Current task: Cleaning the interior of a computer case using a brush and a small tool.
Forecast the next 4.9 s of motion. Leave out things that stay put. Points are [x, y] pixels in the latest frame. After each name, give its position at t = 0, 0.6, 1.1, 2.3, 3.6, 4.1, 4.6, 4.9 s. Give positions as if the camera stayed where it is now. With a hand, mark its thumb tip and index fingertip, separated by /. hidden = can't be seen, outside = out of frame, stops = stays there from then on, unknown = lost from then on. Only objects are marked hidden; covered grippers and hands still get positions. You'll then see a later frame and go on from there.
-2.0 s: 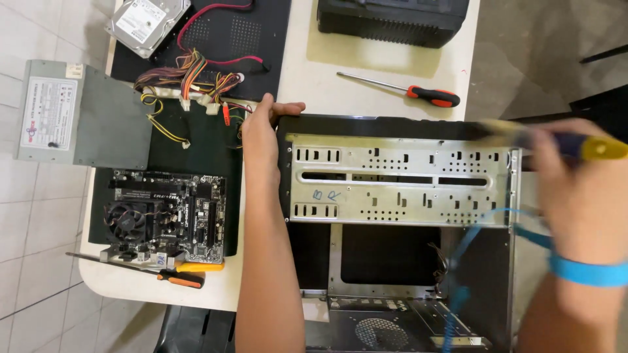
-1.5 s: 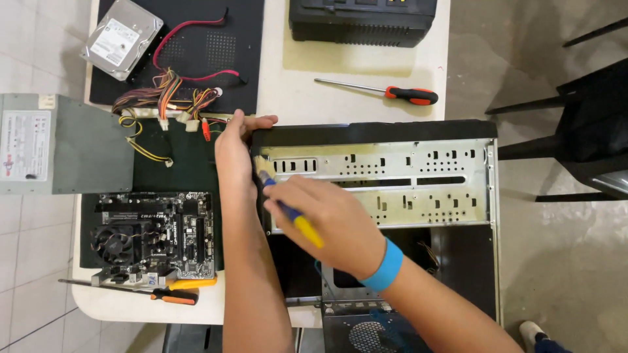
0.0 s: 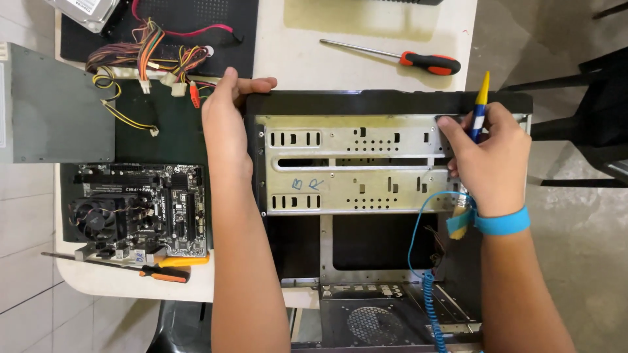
blue and yellow paintbrush: [470, 157] [569, 152] [365, 192] [514, 161] [418, 136] [315, 160] [399, 152] [520, 169]
right hand: [444, 118]/[467, 135] [560, 104]/[555, 126] [355, 179]/[344, 187] [579, 92]/[550, 153] [412, 88]/[417, 138] [281, 156]/[296, 158] [386, 135]/[416, 164] [569, 155]/[583, 182]

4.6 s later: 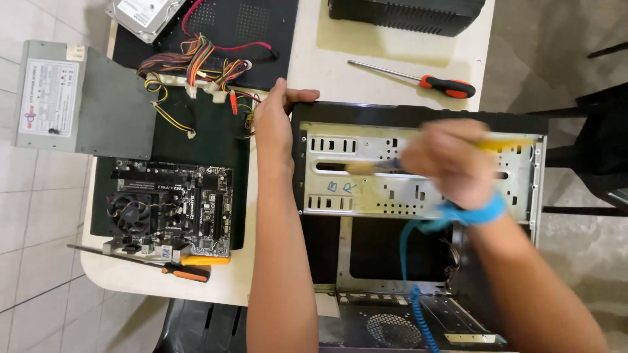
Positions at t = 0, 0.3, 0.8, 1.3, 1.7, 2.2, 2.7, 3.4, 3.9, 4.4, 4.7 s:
blue and yellow paintbrush: [437, 157] [541, 179] outside [598, 341] outside outside outside outside outside [352, 302] outside
left hand: [282, 82]/[316, 96] [282, 84]/[315, 99] [275, 87]/[303, 98] [272, 87]/[298, 103] [272, 88]/[296, 96] [276, 250]/[240, 227] [272, 256]/[273, 241] [271, 236]/[271, 229] [281, 247]/[280, 235] [272, 257]/[279, 235] [252, 284]/[281, 253]
right hand: [427, 141]/[451, 169] [585, 167]/[597, 192] outside/[624, 181] [577, 319]/[573, 341] [623, 220]/[610, 206] outside outside outside outside [345, 295]/[336, 295] outside

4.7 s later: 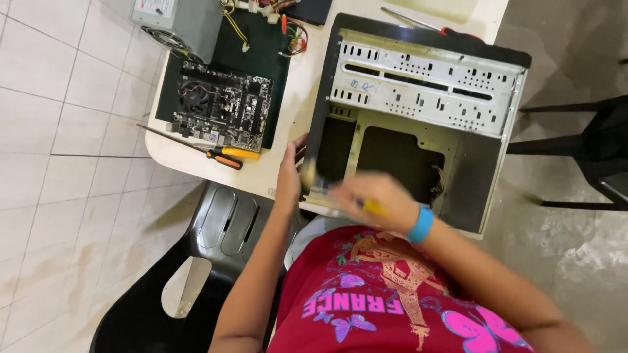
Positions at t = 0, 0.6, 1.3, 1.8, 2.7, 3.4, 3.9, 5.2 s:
blue and yellow paintbrush: [343, 193] [387, 55] [393, 180] [395, 171] [380, 161] [373, 160] [375, 156] [380, 148]
left hand: [289, 139]/[310, 131] [301, 140]/[306, 135] [310, 136]/[306, 133] [310, 135]/[302, 129] [332, 153]/[335, 128] [278, 93]/[269, 75] [330, 136]/[303, 125] [330, 137]/[304, 127]
right hand: [338, 192]/[337, 192] [385, 52]/[375, 54] [384, 187]/[384, 186] [386, 174]/[385, 174] [378, 163]/[371, 159] [369, 168]/[362, 166] [367, 161]/[365, 159] [373, 153]/[370, 145]

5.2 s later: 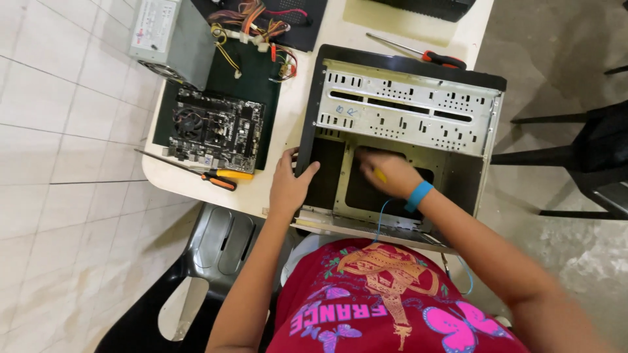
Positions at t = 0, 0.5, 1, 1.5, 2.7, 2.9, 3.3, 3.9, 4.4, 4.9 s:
blue and yellow paintbrush: [371, 167] [334, 136] [343, 143] [328, 158] [339, 137] stops
right hand: [364, 171]/[362, 163] [329, 133]/[330, 127] [332, 138]/[335, 122] [321, 152]/[321, 130] [347, 125]/[337, 130] stops

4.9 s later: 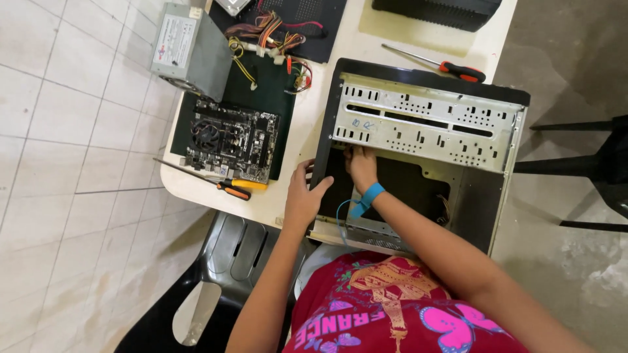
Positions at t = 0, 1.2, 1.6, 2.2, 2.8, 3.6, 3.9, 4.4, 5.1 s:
blue and yellow paintbrush: [351, 150] hidden hidden [358, 155] [345, 171] [350, 153] [353, 158] [357, 168] [354, 171]
left hand: [335, 175]/[314, 161] [334, 176]/[313, 162] [334, 175]/[313, 161] [333, 175]/[312, 160] [334, 173]/[312, 159] [333, 175]/[311, 161] [332, 174]/[311, 161] [314, 160]/[312, 160] [319, 161]/[313, 162]
right hand: [356, 142]/[348, 147] [348, 141]/[344, 143] [348, 146]/[346, 144] [357, 161]/[351, 162] [347, 176]/[342, 179] [351, 147]/[348, 144] [353, 143]/[347, 143] [363, 170]/[360, 181] [359, 172]/[356, 185]

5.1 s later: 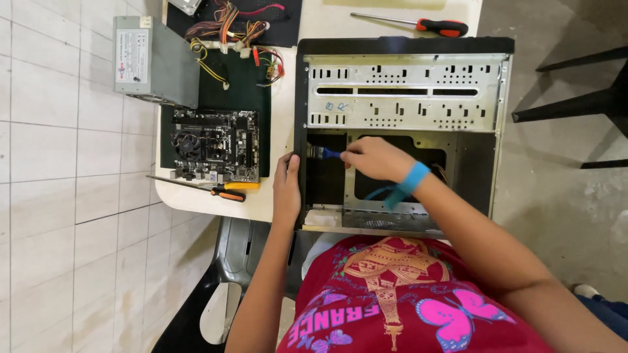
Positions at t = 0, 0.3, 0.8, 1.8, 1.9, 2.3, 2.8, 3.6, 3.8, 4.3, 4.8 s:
blue and yellow paintbrush: [338, 154] [333, 156] [329, 172] [334, 188] [334, 189] [333, 188] [331, 189] [335, 192] stops
right hand: [343, 155]/[344, 168] [336, 157]/[341, 167] [328, 172]/[337, 181] [336, 187]/[339, 188] [334, 186]/[338, 187] [332, 185]/[336, 186] [332, 186]/[337, 190] [334, 191]/[346, 196] [337, 192]/[349, 199] [338, 198]/[346, 195] [338, 190]/[343, 181]

